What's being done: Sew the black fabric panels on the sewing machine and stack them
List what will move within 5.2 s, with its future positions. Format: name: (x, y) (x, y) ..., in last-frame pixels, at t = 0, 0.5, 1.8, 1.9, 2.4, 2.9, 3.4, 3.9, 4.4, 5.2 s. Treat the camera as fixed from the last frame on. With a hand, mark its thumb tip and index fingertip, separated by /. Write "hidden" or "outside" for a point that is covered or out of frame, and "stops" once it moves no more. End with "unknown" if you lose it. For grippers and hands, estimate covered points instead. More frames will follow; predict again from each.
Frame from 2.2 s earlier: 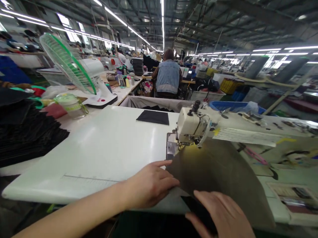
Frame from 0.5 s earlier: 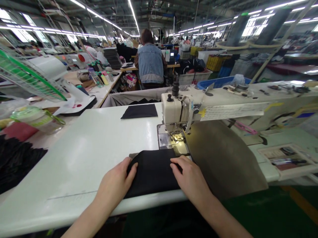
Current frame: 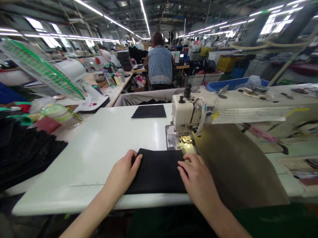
black fabric panel with olive backing: (158, 171) (160, 174) (155, 152) (155, 153) (159, 151) (157, 140) (154, 129) (154, 128) (151, 134) (162, 155)
left hand: (141, 157)/(138, 162) (143, 164)/(154, 157) unknown
right hand: (181, 166)/(177, 164) (182, 168)/(176, 165) (180, 167)/(180, 156) (180, 167)/(179, 156) (184, 184)/(184, 167) (179, 166)/(182, 154) (178, 163)/(180, 152) (181, 169)/(180, 158) (183, 174)/(181, 164) (167, 172)/(165, 157)

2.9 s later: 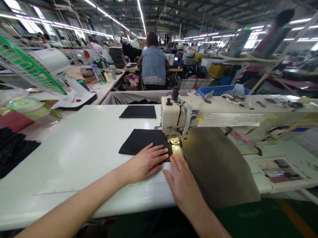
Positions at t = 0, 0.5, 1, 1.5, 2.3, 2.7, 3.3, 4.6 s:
black fabric panel with olive backing: (144, 142) (142, 131) (142, 130) (139, 136) (148, 158) (142, 161) (143, 156) (145, 147)
left hand: (161, 167)/(170, 158) (161, 148)/(167, 142) (160, 148)/(167, 143) (148, 146)/(155, 139) (141, 169)/(148, 156) (160, 165)/(165, 150) (164, 162)/(168, 148) (162, 172)/(172, 164)
right hand: (165, 169)/(169, 157) (165, 166)/(168, 154) (167, 172)/(167, 161) (169, 178)/(167, 167) (152, 176)/(151, 160) (166, 172)/(165, 160) (168, 167)/(165, 156) (226, 211)/(212, 201)

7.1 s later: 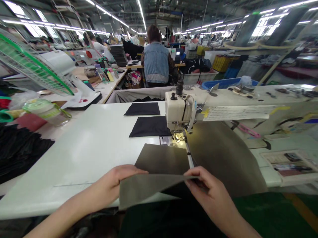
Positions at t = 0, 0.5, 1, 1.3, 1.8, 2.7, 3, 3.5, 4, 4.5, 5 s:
black fabric panel with olive backing: (160, 173) (157, 173) (158, 173) (157, 173) (159, 176) (150, 152) (150, 152) (148, 150) (148, 142) (145, 130) (143, 131)
left hand: (141, 181)/(146, 183) (143, 158)/(138, 165) (144, 157)/(139, 163) (139, 152)/(135, 159) (150, 171)/(165, 165) (169, 153)/(175, 144) (169, 153)/(176, 144) (167, 158)/(177, 152) (168, 165)/(178, 159) (167, 143)/(174, 140) (166, 142)/(173, 139)
right hand: (186, 179)/(183, 179) (181, 170)/(175, 167) (182, 168)/(176, 165) (182, 169)/(176, 167) (181, 171)/(169, 169) (171, 158)/(169, 148) (172, 158)/(170, 148) (173, 169)/(174, 156) (174, 169)/(174, 157) (172, 166)/(173, 154) (172, 170)/(173, 156)

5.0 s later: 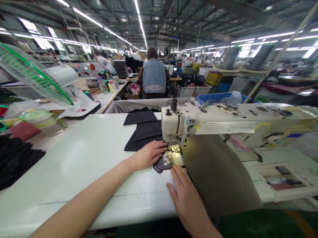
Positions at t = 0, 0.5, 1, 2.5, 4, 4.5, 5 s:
black fabric panel with olive backing: (141, 142) (138, 144) (151, 160) (147, 163) (144, 140) (143, 137) (134, 136)
black fabric panel with olive backing: (221, 172) (221, 172) (221, 172) (220, 172) (217, 162) (208, 169) (196, 179)
black fabric panel with olive backing: hidden hidden hidden hidden (220, 190) (214, 181) (208, 173)
left hand: (162, 154)/(169, 151) (150, 152)/(157, 144) unknown
right hand: (168, 184)/(169, 169) (169, 184)/(169, 171) (170, 188)/(167, 170) (212, 220)/(210, 198) (242, 184)/(237, 172) unknown

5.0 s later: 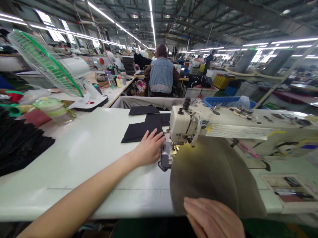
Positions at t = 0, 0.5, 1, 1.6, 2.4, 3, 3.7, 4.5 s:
black fabric panel with olive backing: (204, 180) (194, 195) (184, 222) (192, 221) (192, 189) (186, 169) (178, 190) (166, 193)
black fabric panel with olive backing: (216, 175) (210, 184) (201, 179) (201, 179) (201, 179) (210, 203) (228, 175) (234, 179)
left hand: (162, 154)/(171, 143) (161, 213)/(172, 209) (164, 195)/(160, 196) (166, 189)/(164, 193) (167, 175)/(163, 180) (157, 178)/(152, 186) (154, 180)/(160, 178) (114, 214)/(134, 194)
right hand: (187, 214)/(181, 206) (180, 224)/(178, 236) (200, 233)/(200, 237) (202, 218)/(198, 228) (218, 218)/(232, 210) (230, 193)/(226, 195) (227, 172)/(242, 147) (198, 201)/(185, 196)

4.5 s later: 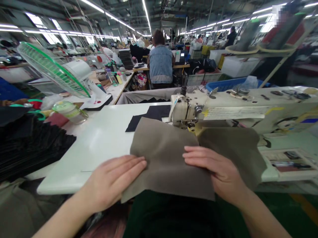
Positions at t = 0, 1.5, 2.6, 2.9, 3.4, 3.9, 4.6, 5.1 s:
black fabric panel with olive backing: (166, 161) (164, 157) (163, 159) (160, 156) (156, 147) (156, 145) (158, 143) (156, 132)
left hand: (132, 180)/(145, 168) (151, 150)/(149, 154) (160, 156)/(170, 148) (167, 160)/(168, 146) (177, 156)/(180, 142) (177, 155)/(180, 141) (175, 168)/(185, 161) (174, 151)/(179, 144)
right hand: (194, 168)/(183, 165) (182, 154)/(177, 150) (180, 158)/(169, 152) (181, 163)/(176, 155) (176, 158)/(176, 150) (177, 157)/(176, 149) (181, 169)/(180, 157) (174, 150)/(176, 142)

